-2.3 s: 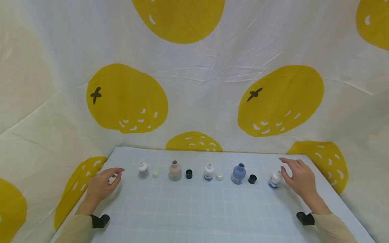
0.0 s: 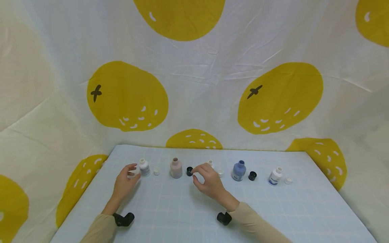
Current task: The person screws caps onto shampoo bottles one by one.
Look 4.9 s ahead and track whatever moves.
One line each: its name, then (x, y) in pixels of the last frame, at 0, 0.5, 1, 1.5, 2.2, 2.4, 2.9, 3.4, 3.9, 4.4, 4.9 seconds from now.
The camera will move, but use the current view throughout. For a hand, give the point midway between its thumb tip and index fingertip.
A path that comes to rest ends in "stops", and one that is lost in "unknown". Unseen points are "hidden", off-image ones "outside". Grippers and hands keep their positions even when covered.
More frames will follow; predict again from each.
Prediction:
right hand: (192, 177) (177, 179) (165, 179) (156, 175) (153, 173) stops

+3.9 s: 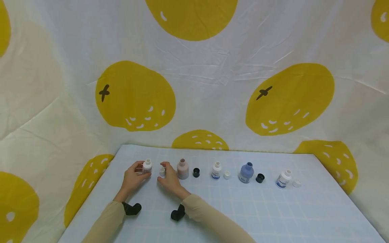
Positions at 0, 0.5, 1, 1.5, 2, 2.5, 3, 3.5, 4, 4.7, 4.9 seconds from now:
white bottle cap: (162, 172) (162, 172) (161, 172) (161, 172) (160, 169) (160, 165) stops
right hand: (158, 172) (158, 172) (159, 173) (158, 174) (157, 171) (157, 167) (159, 165) (158, 164) stops

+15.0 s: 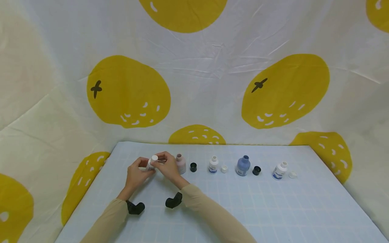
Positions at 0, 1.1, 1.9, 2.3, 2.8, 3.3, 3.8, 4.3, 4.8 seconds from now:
white bottle cap: (154, 158) (152, 158) (153, 158) (154, 158) (150, 159) (148, 156) stops
left hand: (150, 167) (149, 169) (149, 170) (150, 170) (148, 167) (148, 166) (147, 165) (141, 164) (139, 166)

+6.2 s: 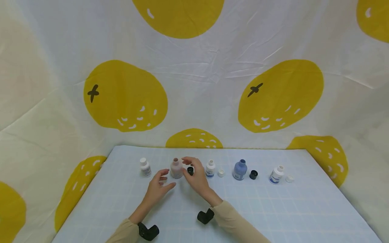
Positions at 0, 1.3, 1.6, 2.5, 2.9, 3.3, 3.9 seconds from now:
left hand: (170, 178) (174, 169) stops
right hand: (182, 165) (187, 166) (187, 168) (189, 170) (189, 171) (188, 172) (187, 174)

